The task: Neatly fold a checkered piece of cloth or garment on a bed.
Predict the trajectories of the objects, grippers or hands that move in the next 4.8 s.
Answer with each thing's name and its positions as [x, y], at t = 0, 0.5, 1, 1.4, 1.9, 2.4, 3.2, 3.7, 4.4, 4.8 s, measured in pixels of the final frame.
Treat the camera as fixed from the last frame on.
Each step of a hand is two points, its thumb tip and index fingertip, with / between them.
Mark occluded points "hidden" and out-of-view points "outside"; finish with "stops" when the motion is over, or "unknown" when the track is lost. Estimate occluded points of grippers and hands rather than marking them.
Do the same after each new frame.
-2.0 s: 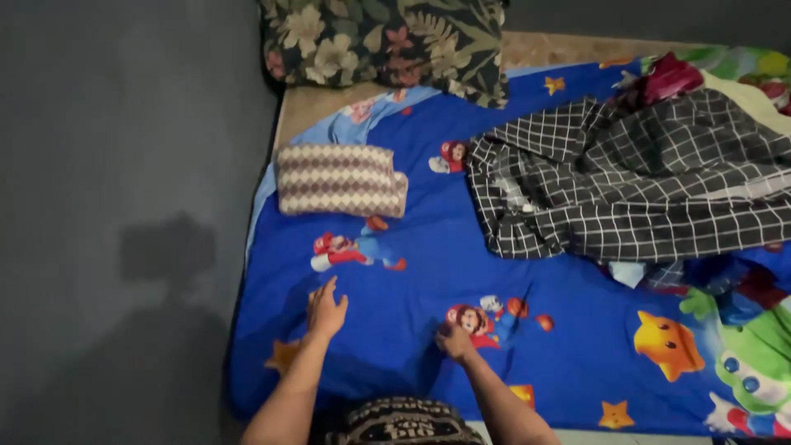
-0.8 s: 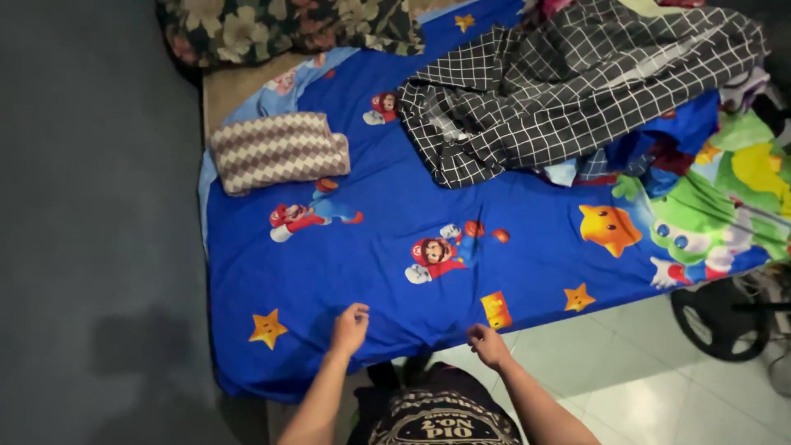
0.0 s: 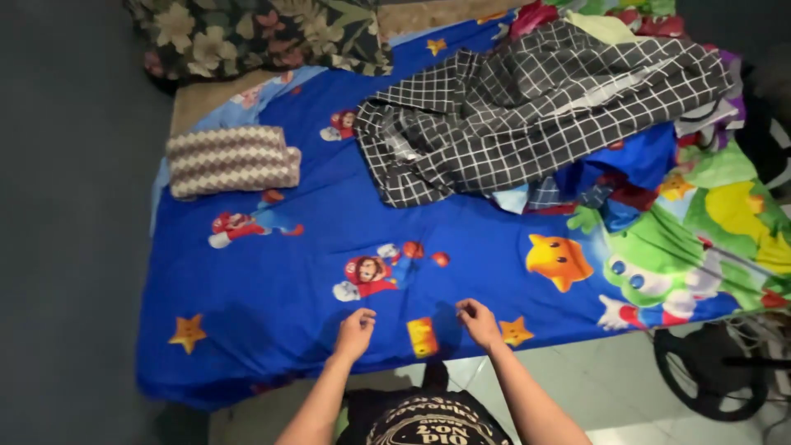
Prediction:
black and white checkered sheet: [525, 117] [525, 117] [525, 117] [525, 117] [525, 117] [512, 124] [499, 111] [450, 140] [338, 204] [341, 237]
left hand: [369, 320]/[374, 313] [411, 310]/[417, 304] [392, 259]/[391, 254] [385, 233]/[376, 238] [385, 206]/[379, 220] [372, 206]/[363, 212] [299, 175]/[292, 168] [233, 209]/[221, 204] [128, 283]/[128, 275] [175, 356]/[165, 352]
right hand: [458, 312]/[453, 305] [517, 334]/[511, 331] [518, 292]/[516, 289] [553, 228]/[553, 224] [562, 175]/[569, 178] [553, 172]/[574, 183] [537, 156]/[551, 156] [476, 189]/[488, 192] [408, 238]/[425, 245] [414, 294]/[422, 290]

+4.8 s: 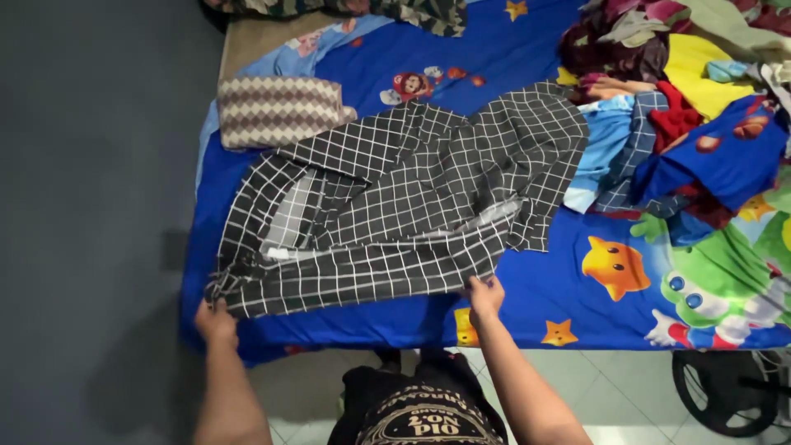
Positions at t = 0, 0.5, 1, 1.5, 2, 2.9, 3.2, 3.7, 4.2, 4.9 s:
black and white checkered sheet: [402, 204] [391, 217] [391, 217] [391, 217] [413, 214] [416, 207] [411, 208] [408, 204] [438, 200] [448, 199]
left hand: [222, 292]/[213, 286] [230, 312]/[199, 322] [333, 335]/[326, 336] [391, 306]/[396, 303] [409, 316]/[403, 300] [402, 325]/[394, 294] [400, 323]/[391, 292] [380, 324]/[373, 294] [334, 296]/[327, 273] [286, 280]/[271, 287]
right hand: [463, 275]/[472, 271] [468, 303]/[470, 300] [486, 310]/[486, 309] [501, 302]/[504, 302] [516, 255]/[520, 263] [570, 289]/[581, 291] [569, 305]/[583, 306] [550, 302]/[561, 311] [475, 302]/[465, 282] [483, 289]/[472, 262]

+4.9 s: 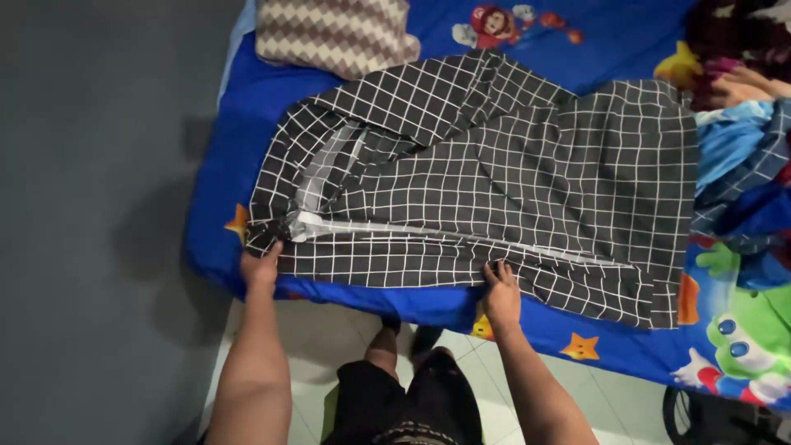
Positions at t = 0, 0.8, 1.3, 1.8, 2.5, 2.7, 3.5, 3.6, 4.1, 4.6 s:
black and white checkered sheet: [476, 192] [463, 195] [476, 202] [467, 198] [454, 152] [454, 138] [463, 130] [466, 129] [472, 155] [466, 174]
left hand: [279, 239]/[263, 241] [273, 256]/[253, 249] [272, 237]/[239, 225] [285, 176]/[276, 151] [273, 164]/[260, 155] [277, 172]/[261, 167] [293, 220]/[267, 228] [304, 222]/[269, 228] [295, 245]/[277, 244] [290, 239]/[268, 238]
right hand: [487, 293]/[484, 262] [492, 318]/[485, 308] [492, 329]/[486, 303] [450, 221]/[457, 193] [422, 62]/[425, 66] outside [377, 118]/[374, 112] [373, 135]/[368, 129] [377, 212]/[369, 204] [350, 268]/[346, 257]

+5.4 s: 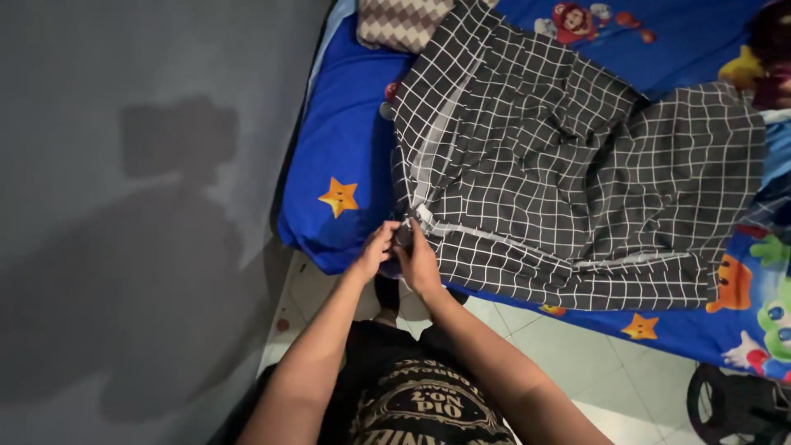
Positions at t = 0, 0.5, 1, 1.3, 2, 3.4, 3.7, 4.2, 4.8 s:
black and white checkered sheet: [569, 173] [570, 188] [566, 192] [560, 197] [551, 203] [527, 196] [537, 195] [557, 200] [557, 200]
left hand: [387, 221]/[399, 222] [411, 243]/[401, 211] [448, 271]/[447, 256] [423, 256]/[399, 230] [398, 255]/[388, 260] [391, 264]/[375, 259] [400, 269]/[379, 260] [404, 285]/[392, 258] [408, 274]/[414, 252]
right hand: [392, 250]/[411, 217] [438, 268]/[449, 243] [460, 303]/[474, 291] [475, 277]/[473, 281] [481, 284]/[474, 290] [555, 337]/[554, 341] [550, 337]/[546, 340] [509, 332]/[510, 331] [453, 295]/[459, 265]

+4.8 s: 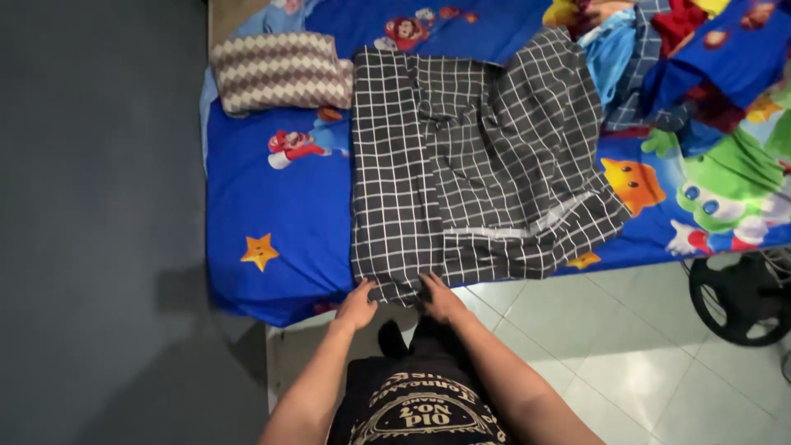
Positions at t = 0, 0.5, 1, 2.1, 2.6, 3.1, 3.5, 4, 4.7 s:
black and white checkered sheet: [480, 167] [480, 167] [480, 167] [473, 176] [474, 168] [484, 184] [480, 156] [481, 161] [476, 168]
left hand: [377, 300]/[376, 278] [365, 249]/[371, 247] [360, 163]/[365, 148] [355, 72]/[347, 75] [342, 75]/[339, 74] [348, 90]/[345, 88] [344, 71]/[342, 61] [367, 66]/[365, 54] [329, 58]/[327, 57]
right hand: [425, 302]/[419, 272] [425, 251]/[424, 255] [421, 128]/[416, 125] [402, 89]/[407, 93] [396, 65]/[401, 60] [407, 74]/[414, 72] [376, 49]/[375, 35] [396, 57]/[395, 43] [404, 11]/[408, 23]

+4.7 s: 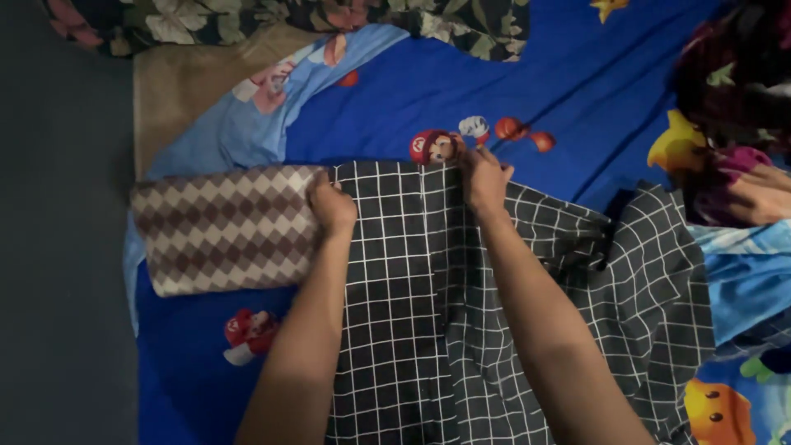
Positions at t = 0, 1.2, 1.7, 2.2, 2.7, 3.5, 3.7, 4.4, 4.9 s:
black and white checkered sheet: [513, 321] [501, 297] [501, 297] [501, 297] [492, 291] [457, 277] [451, 272] [460, 266] [461, 269]
left hand: [338, 185]/[335, 181] outside/[394, 426] outside outside outside outside outside outside outside
right hand: [459, 156]/[460, 158] outside/[423, 424] outside outside outside [638, 413]/[655, 389] [637, 407]/[649, 390] [676, 424]/[692, 411] [675, 414]/[684, 415]

